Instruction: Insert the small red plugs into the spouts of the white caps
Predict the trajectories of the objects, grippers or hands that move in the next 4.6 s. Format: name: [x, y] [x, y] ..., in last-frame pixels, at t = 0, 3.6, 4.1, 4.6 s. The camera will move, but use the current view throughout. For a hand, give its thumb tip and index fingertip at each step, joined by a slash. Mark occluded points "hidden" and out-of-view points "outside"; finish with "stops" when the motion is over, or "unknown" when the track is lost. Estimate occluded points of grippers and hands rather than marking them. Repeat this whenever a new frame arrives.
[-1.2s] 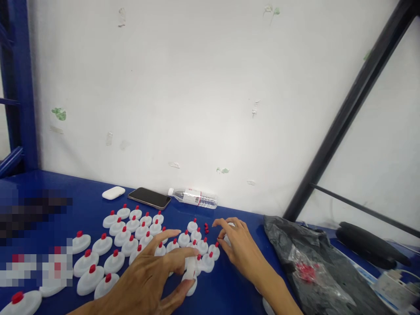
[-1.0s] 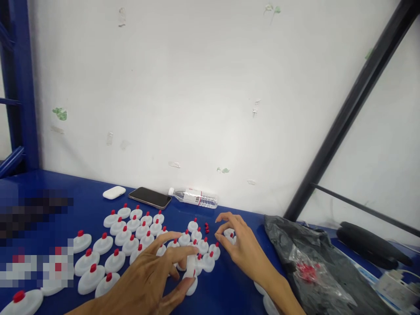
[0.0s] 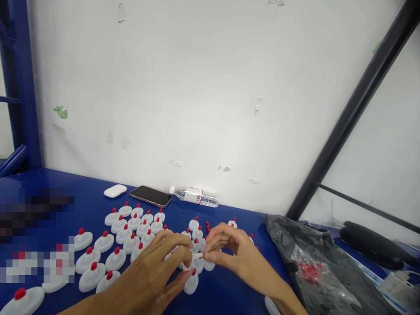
white oval cap: [188, 262] [232, 281] stops
small red plug: hidden [208, 225] [206, 223] [198, 233]
right hand: [203, 258]/[207, 246] [209, 229]/[207, 231] [206, 226]/[208, 224] [196, 240]/[198, 235]

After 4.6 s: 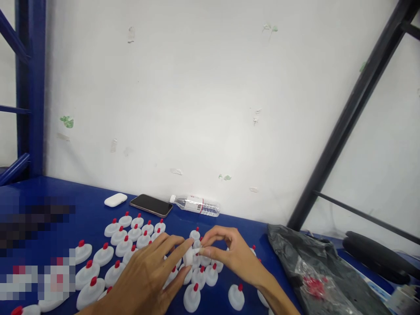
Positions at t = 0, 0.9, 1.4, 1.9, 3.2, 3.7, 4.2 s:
white oval cap: [189, 256] [189, 256] [188, 269] [187, 270] hidden hidden hidden
white oval cap: [262, 297] [262, 297] [262, 297] [262, 297] [262, 297] [260, 286] [201, 261]
left hand: [185, 258]/[196, 242] [182, 262]/[196, 240] [186, 278]/[197, 255] [185, 282]/[189, 256] [175, 281]/[203, 287] unknown
right hand: [199, 252]/[201, 247] [199, 245]/[200, 272] [198, 257]/[203, 283] [196, 261]/[204, 287] [235, 267]/[241, 267] [264, 275]/[263, 278] [205, 252]/[200, 254]

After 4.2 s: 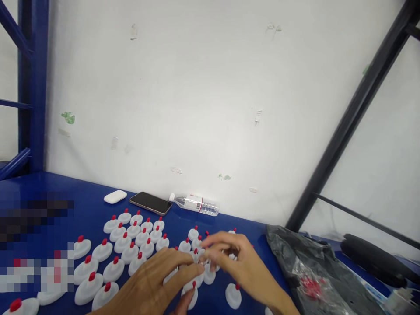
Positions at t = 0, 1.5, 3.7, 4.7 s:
white oval cap: [199, 258] [186, 256] [189, 273] [237, 279]
left hand: [177, 281]/[203, 274] [176, 268]/[206, 256] [185, 286]/[194, 256] [173, 286]/[201, 287]
right hand: [203, 250]/[198, 252] [218, 238]/[206, 234] [198, 259]/[206, 287] [277, 300]/[271, 285]

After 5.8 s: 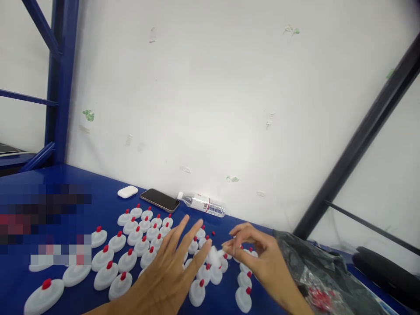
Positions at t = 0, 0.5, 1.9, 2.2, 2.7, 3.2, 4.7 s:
white oval cap: [214, 256] [194, 267] [191, 248] [193, 248] [192, 250] [198, 249] [202, 247]
small red plug: [213, 233] [213, 233] [204, 239] [205, 239] [205, 237] hidden hidden
left hand: [208, 293]/[212, 244] [193, 272]/[210, 256] [188, 250]/[200, 233] [189, 250]/[201, 232] [192, 252]/[206, 234] [195, 258]/[203, 237] [200, 253]/[203, 233]
right hand: [226, 246]/[235, 252] [222, 224]/[221, 226] [206, 240]/[204, 243] [206, 241]/[204, 243] [206, 242]/[203, 238] [207, 240]/[211, 270] [211, 237]/[216, 260]

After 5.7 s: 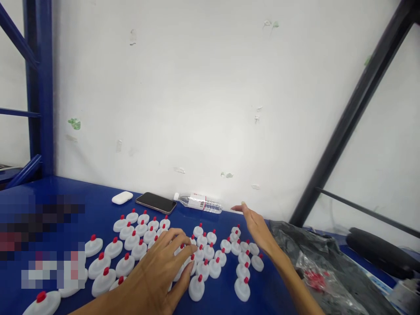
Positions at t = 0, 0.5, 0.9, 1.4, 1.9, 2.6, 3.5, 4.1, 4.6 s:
white oval cap: [242, 289] [242, 305] [243, 312] stops
white oval cap: [243, 272] [241, 286] [242, 292] stops
white oval cap: [211, 237] [209, 240] [204, 242] stops
white oval cap: [257, 262] [245, 271] [241, 274] stops
white oval cap: [244, 259] [233, 268] [230, 276] stops
small red plug: [214, 231] [211, 234] [207, 235] stops
left hand: [185, 262]/[200, 258] [185, 263]/[202, 259] [186, 266]/[203, 261] [185, 263]/[201, 263] [187, 265]/[206, 265] [188, 267]/[205, 268] [181, 267]/[195, 271] stops
right hand: [243, 204]/[231, 211] [230, 210]/[211, 219] [234, 207]/[213, 213] [230, 210]/[209, 219] [227, 212]/[208, 223] [226, 214]/[209, 223] [217, 220]/[207, 226] stops

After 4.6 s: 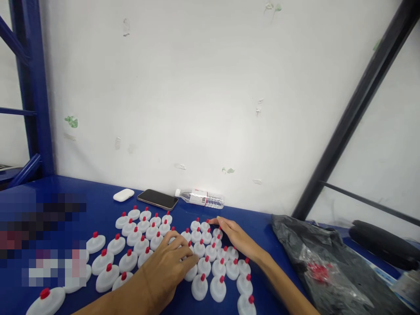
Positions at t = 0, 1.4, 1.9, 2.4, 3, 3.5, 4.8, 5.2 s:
left hand: [185, 262]/[197, 266] [179, 267]/[197, 267] stops
right hand: [218, 216]/[208, 221] [215, 229]/[211, 224] [214, 224]/[213, 222] [214, 220]/[211, 224] [213, 223]/[210, 222] [215, 222]/[211, 222] [215, 220]/[212, 221] [218, 220]/[214, 219]

